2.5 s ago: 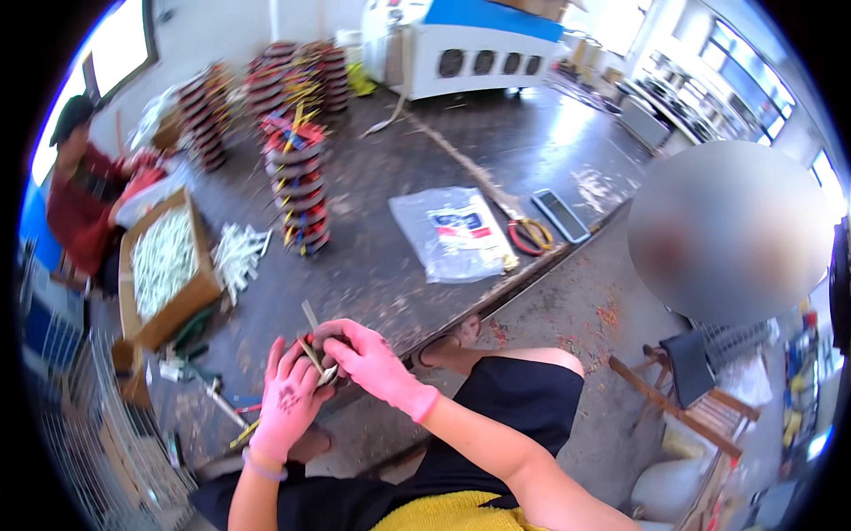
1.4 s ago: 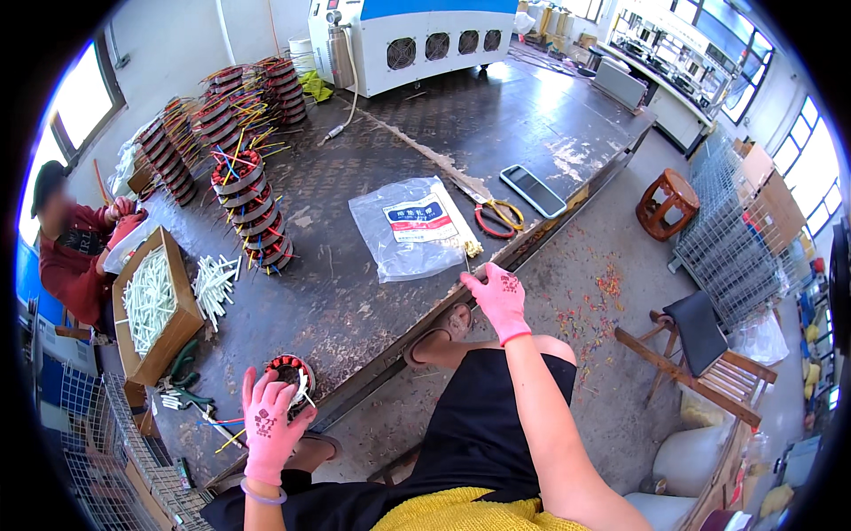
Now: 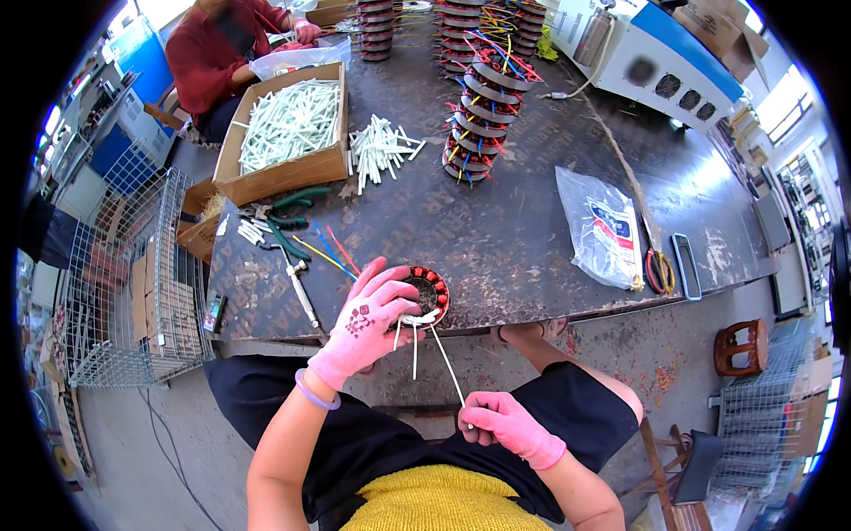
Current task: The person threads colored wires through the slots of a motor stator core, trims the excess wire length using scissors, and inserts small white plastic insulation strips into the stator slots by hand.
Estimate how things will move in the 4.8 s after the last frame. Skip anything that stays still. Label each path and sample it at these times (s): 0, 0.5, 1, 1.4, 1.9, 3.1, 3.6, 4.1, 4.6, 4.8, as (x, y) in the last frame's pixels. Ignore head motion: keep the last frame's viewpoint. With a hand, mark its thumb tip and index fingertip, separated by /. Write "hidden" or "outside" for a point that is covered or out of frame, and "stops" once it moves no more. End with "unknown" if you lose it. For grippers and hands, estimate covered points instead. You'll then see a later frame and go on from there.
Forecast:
white cable tie: (449, 369) (438, 337) (432, 327) (440, 319) (441, 316) (439, 318) (442, 320) (417, 291) (437, 315) (444, 345)
left hand: (419, 337)/(415, 312) (422, 337)/(414, 307) (419, 334)/(420, 298) (415, 329)/(432, 304) (416, 332)/(433, 307) unknown
right hand: (464, 411)/(463, 427) (451, 361)/(448, 359) (446, 340)/(434, 326) (448, 325)/(434, 330) (449, 323)/(434, 331) (447, 326)/(432, 333) (434, 319)/(429, 333) (440, 308)/(438, 296) (464, 304)/(460, 282) (445, 325)/(436, 304)

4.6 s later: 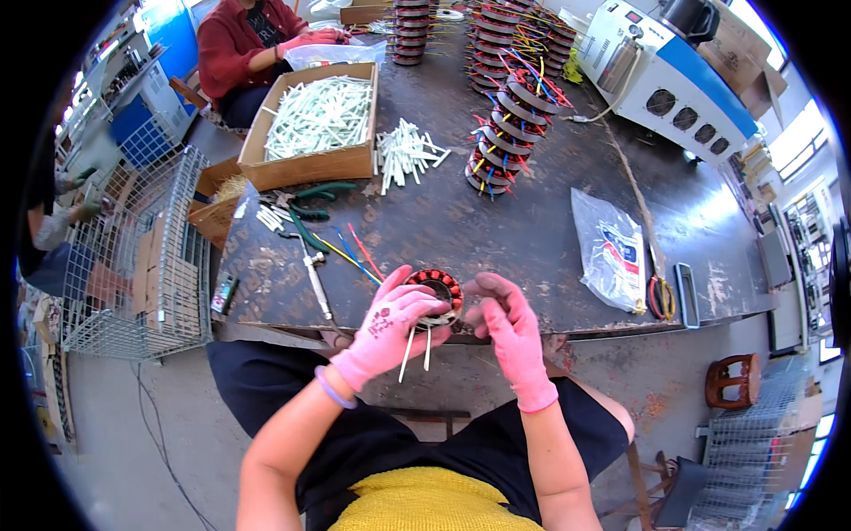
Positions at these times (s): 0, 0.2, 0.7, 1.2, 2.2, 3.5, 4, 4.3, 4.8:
scissors with red and yellow handles: (658, 280) (658, 280) (658, 280) (658, 280) (548, 381) (464, 363) (464, 363) (463, 364) (456, 366)
white cable tie: (448, 320) (453, 349) (446, 296) hidden hidden hidden hidden hidden hidden
left hand: (444, 337)/(445, 309) (440, 339)/(442, 303) (437, 339)/(438, 316) (438, 332)/(434, 313) (388, 345)/(365, 302) (393, 343)/(404, 356) (393, 342)/(404, 355) (392, 342)/(403, 355) (391, 337)/(404, 342)
right hand: (476, 312)/(474, 290) (456, 330)/(449, 309) (448, 307)/(444, 306) (576, 273)/(570, 261) (553, 399)/(531, 393) (485, 364)/(455, 378) (483, 361)/(454, 382) (482, 361)/(459, 396) (471, 365)/(449, 395)

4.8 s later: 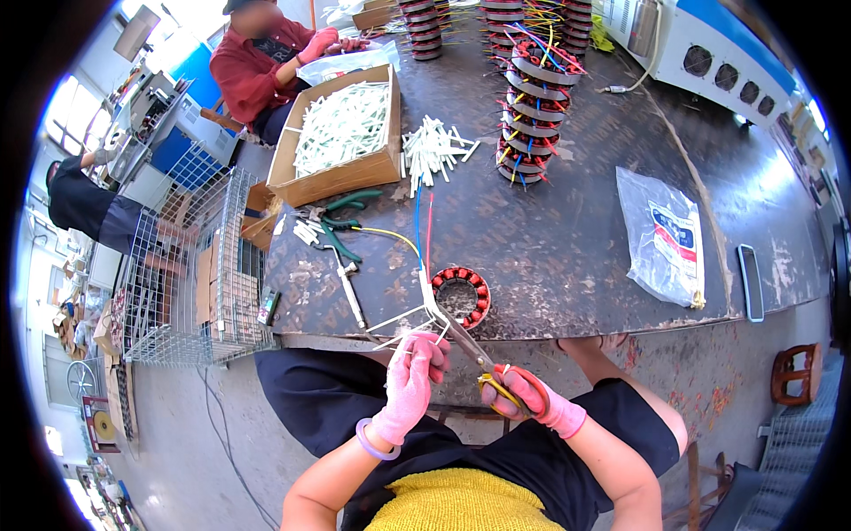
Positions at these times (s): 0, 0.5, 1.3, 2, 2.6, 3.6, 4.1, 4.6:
scissors with red and yellow handles: (493, 370) (493, 375) (468, 370) (466, 369) (468, 377) (449, 359) (449, 359) (675, 344)
bunch of white cable tie ends: (406, 348) (411, 355) (389, 344) (389, 343) (375, 350) (378, 324) (372, 324) (351, 350)
left hand: (422, 342)/(438, 347) (421, 350)/(435, 350) (401, 328)/(416, 340) (401, 326)/(416, 338) (390, 329)/(406, 328) (395, 306)/(412, 319) (390, 306)/(409, 319) (367, 333)/(395, 333)
right hand: (507, 371)/(487, 400) (516, 386)/(490, 406) (489, 371)/(462, 396) (486, 370)/(458, 391) (484, 380)/(459, 403) (475, 360)/(442, 383) (463, 362)/(440, 373) (662, 348)/(667, 353)

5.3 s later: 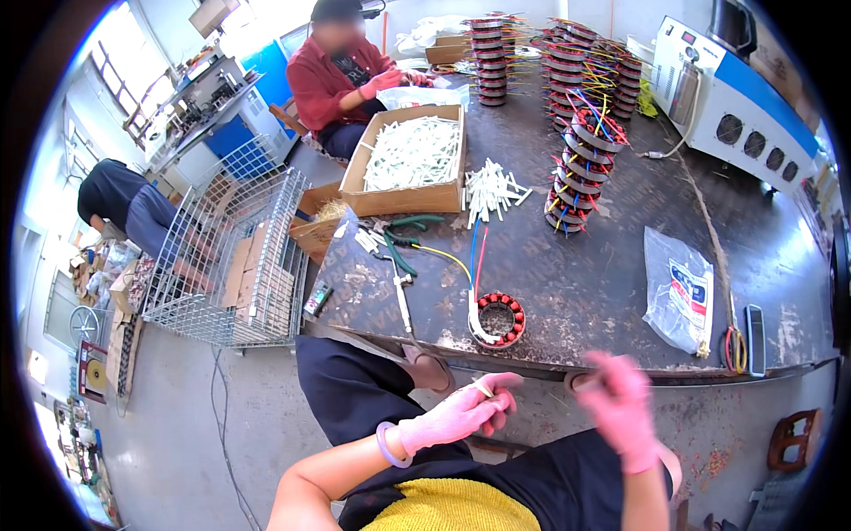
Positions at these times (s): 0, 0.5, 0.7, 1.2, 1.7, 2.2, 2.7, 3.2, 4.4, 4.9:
bunch of white cable tie ends: (484, 389) (481, 395) (439, 394) (293, 221) hidden hidden hidden hidden hidden hidden
slim metal gas torch: (402, 299) (402, 299) (402, 299) (402, 299) (402, 299) (402, 299) (405, 294) (364, 297) (367, 284) (367, 284)
left hand: (504, 402)/(517, 386) (458, 411)/(477, 399) (407, 398)/(414, 380) (300, 231)/(289, 217) (335, 427)/(322, 431) (335, 448)/(322, 441) (404, 319)/(417, 308) (370, 317)/(381, 311) (400, 315)/(412, 304) (444, 307)/(450, 296)
right hand: (593, 387)/(599, 359) (483, 391)/(476, 388) (458, 403)/(452, 387) (456, 414)/(449, 390) (371, 430)/(384, 415) (404, 460)/(412, 450) (629, 466)/(644, 476) (642, 490)/(662, 496) (491, 355)/(498, 331) (496, 364)/(504, 339)

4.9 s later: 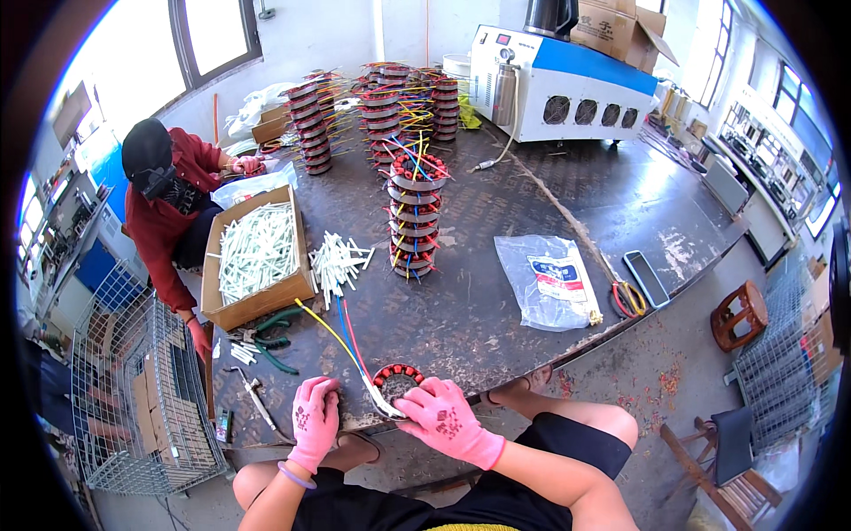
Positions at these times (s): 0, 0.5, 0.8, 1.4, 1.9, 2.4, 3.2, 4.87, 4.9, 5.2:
red-wound stator with white-sleeved leads: (398, 390) (443, 387) (421, 386) (204, 411) (167, 427) (153, 433) hidden hidden hidden hidden
red-wound stator with loose colored leads: (419, 173) (419, 173) (419, 173) (419, 173) (419, 173) (419, 173) (419, 173) (389, 375) stops
left hand: (333, 395)/(334, 384) (337, 399)/(337, 389) (359, 417)/(347, 391) (216, 443)/(207, 423) (177, 434)/(166, 425) (165, 432)/(152, 434) (275, 397)/(237, 361) (359, 397)/(346, 380) (361, 397)/(349, 380) (378, 391)/(372, 376)
right hand: (403, 427)/(398, 403) (448, 427)/(444, 401) (433, 424)/(423, 401) (292, 431)/(254, 395) (336, 432)/(311, 406) (331, 430)/(309, 403) (338, 376)/(328, 351) (386, 383)/(406, 367) (385, 385)/(406, 368) (386, 382)/(394, 373)

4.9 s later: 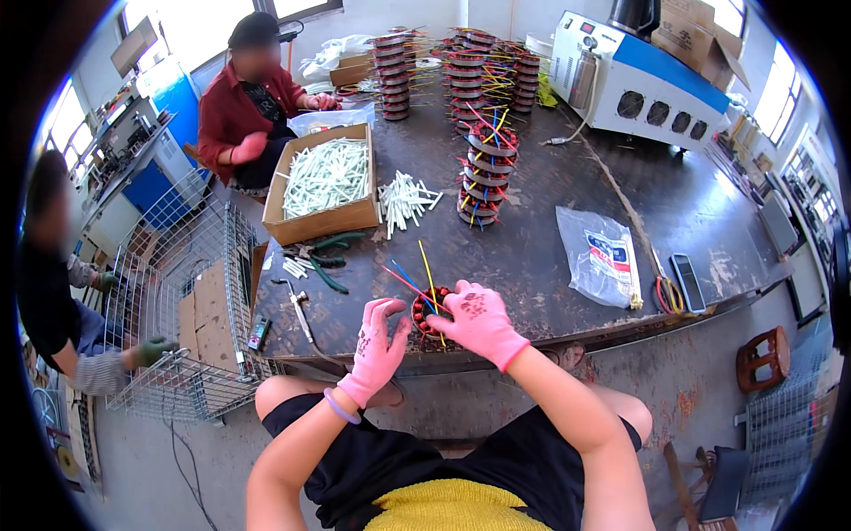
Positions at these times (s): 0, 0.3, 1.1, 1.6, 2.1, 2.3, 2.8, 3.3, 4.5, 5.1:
left hand: (406, 324)/(399, 305) (425, 321)/(423, 304) (438, 340)/(433, 330) (453, 342)/(446, 327) (447, 334)/(441, 329) (444, 336)/(442, 329) (461, 340)/(451, 326) (455, 333)/(456, 314) (439, 325)/(455, 326) (443, 326)/(458, 326)
right hand: (431, 318)/(454, 308) (435, 314)/(442, 309) (447, 321)/(447, 315) (453, 322)/(456, 315) (465, 321)/(461, 310) (478, 322)/(465, 314) (464, 310)/(457, 302) (467, 316)/(459, 309) (355, 172)/(346, 171) (346, 173)/(359, 165)

